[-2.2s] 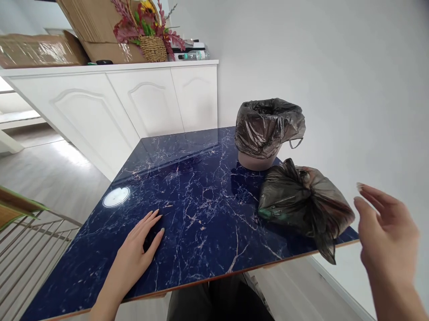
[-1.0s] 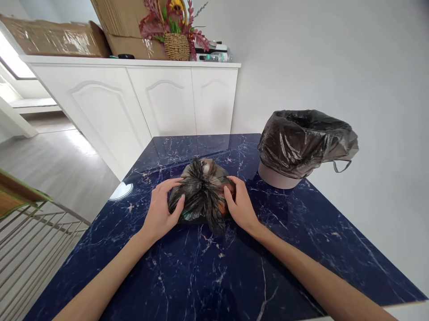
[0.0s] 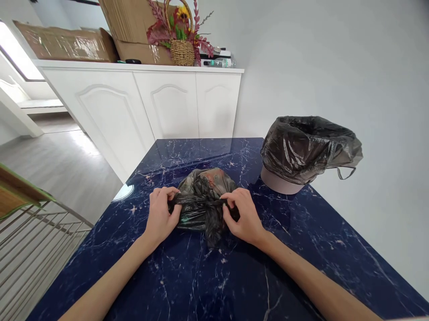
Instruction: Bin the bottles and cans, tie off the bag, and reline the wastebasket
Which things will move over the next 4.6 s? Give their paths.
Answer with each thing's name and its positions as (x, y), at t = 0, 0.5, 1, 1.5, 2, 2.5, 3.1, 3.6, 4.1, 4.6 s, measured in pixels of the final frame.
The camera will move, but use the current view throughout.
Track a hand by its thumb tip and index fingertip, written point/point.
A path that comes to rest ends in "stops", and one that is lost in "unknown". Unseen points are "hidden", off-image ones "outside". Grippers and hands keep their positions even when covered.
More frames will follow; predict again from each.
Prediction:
black plastic trash bag: (204, 201) (198, 195) (196, 199) (193, 198) (196, 201) (195, 201) (189, 196) (188, 191) (189, 189) (187, 192)
left hand: (176, 200)/(179, 195) (150, 187)/(151, 183) (169, 187)/(167, 189) (143, 183)/(136, 180) (180, 203)/(175, 219) (161, 194)/(155, 213) (152, 189)/(151, 189) (158, 193)/(150, 189) (164, 188)/(152, 178) (158, 195)/(152, 186)
right hand: (226, 205)/(221, 201) (247, 184)/(244, 180) (227, 205)/(223, 206) (236, 203)/(232, 203) (216, 218)/(229, 229) (213, 226)/(225, 240) (209, 231)/(210, 235) (211, 223)/(212, 227) (213, 215)/(214, 218) (215, 215)/(215, 218)

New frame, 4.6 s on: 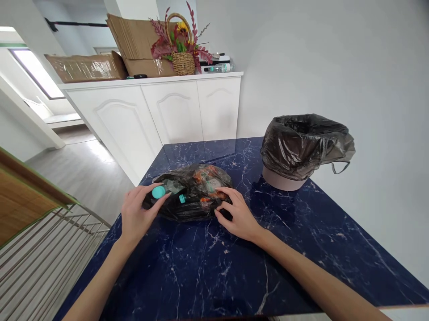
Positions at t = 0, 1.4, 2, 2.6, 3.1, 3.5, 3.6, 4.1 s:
black plastic trash bag: (191, 190) (185, 193) (189, 191) (189, 198) (186, 197) (185, 197) (185, 197) (186, 194)
clear bottle with teal cap: (169, 188) (114, 183) (119, 189) stops
clear bottle with teal cap: (191, 195) (191, 195) (191, 195) (158, 195) (97, 222) (98, 218) (98, 215) (98, 215)
left hand: (166, 193)/(162, 186) (116, 169)/(99, 166) (191, 200)/(184, 204) (132, 191)/(129, 184) (78, 204)/(71, 204) (91, 201)/(60, 188) (95, 207)/(45, 190) (199, 218)/(200, 208)
right hand: (217, 211)/(218, 213) (219, 210)/(219, 213) (220, 209)/(220, 212) (221, 208)/(220, 209) (223, 209)/(220, 206) (225, 207)/(222, 191) (224, 209)/(218, 193) (224, 208)/(218, 189)

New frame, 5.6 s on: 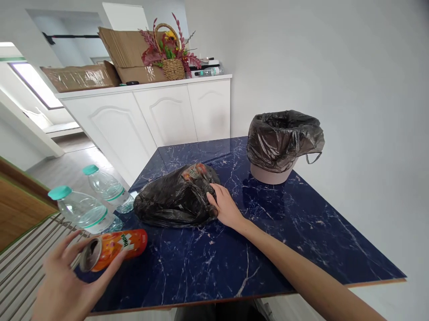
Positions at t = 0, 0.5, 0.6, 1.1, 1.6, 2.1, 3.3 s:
black plastic trash bag: (178, 196) (177, 198) (177, 198) (174, 196) (182, 190) (190, 188) (197, 188)
orange soda can: (194, 171) (194, 171) (194, 171) (194, 171) (194, 171) (192, 171) (140, 187)
right hand: (208, 195)/(207, 185) (209, 195)/(208, 187) (209, 195)/(209, 186) (195, 215)/(186, 212) (198, 206)/(195, 201) (200, 204)/(203, 193) (214, 194)/(216, 186)

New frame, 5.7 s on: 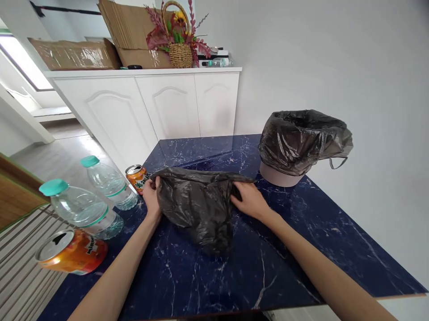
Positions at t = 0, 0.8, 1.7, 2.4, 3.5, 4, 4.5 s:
black plastic trash bag: (200, 205) (232, 210) (223, 202) (224, 195) (218, 196) (225, 197) (230, 221)
left hand: (161, 174)/(162, 182) (199, 196)/(202, 186) (194, 200)/(185, 183) (192, 205)/(193, 185) (197, 201)/(191, 185) (210, 232)/(210, 205) (191, 245)/(194, 253)
right hand: (231, 196)/(229, 187) (256, 173)/(263, 162) (229, 214)/(225, 187) (178, 205)/(178, 188) (242, 233)/(231, 212) (267, 229)/(255, 226) (290, 253)/(276, 220)

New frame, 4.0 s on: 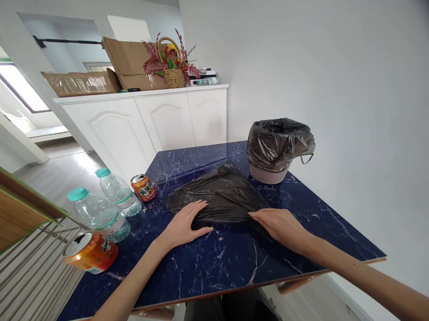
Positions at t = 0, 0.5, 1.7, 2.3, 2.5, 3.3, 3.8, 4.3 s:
black plastic trash bag: (220, 196) (224, 212) (203, 229) (205, 218) (203, 219) (210, 215) (224, 210) (222, 212)
left hand: (209, 227)/(208, 205) (193, 235)/(196, 243) (189, 243)/(191, 218) (175, 238)/(177, 217) (166, 242)/(158, 219) (178, 237)/(171, 213) (221, 232)/(224, 211) (217, 233)/(218, 212)
right hand: (256, 219)/(248, 219) (272, 232)/(260, 208) (201, 225)/(196, 208) (219, 193)/(216, 185) (212, 192)/(201, 186) (193, 212)/(182, 211) (232, 189)/(235, 168) (226, 202)/(223, 189)

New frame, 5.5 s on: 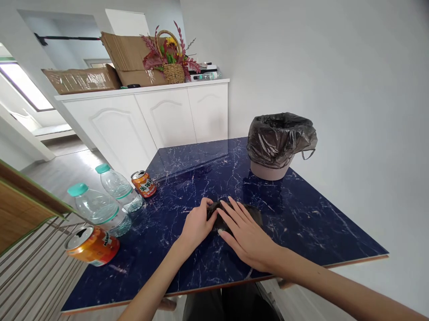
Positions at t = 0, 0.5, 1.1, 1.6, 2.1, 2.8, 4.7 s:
black plastic trash bag: (232, 217) (234, 213) (226, 212) (233, 212) (260, 207) (247, 222) (304, 202)
left hand: (216, 210)/(215, 208) (216, 202)/(222, 189) (223, 212)/(226, 197) (210, 201)/(208, 189) (212, 202)/(210, 192) (212, 204)/(211, 195) (213, 204)/(212, 196)
right hand: (222, 236)/(214, 210) (220, 229)/(217, 209) (222, 226)/(218, 209) (233, 223)/(228, 204) (262, 220)/(256, 199) (260, 216)/(251, 204) (317, 191)/(328, 189)

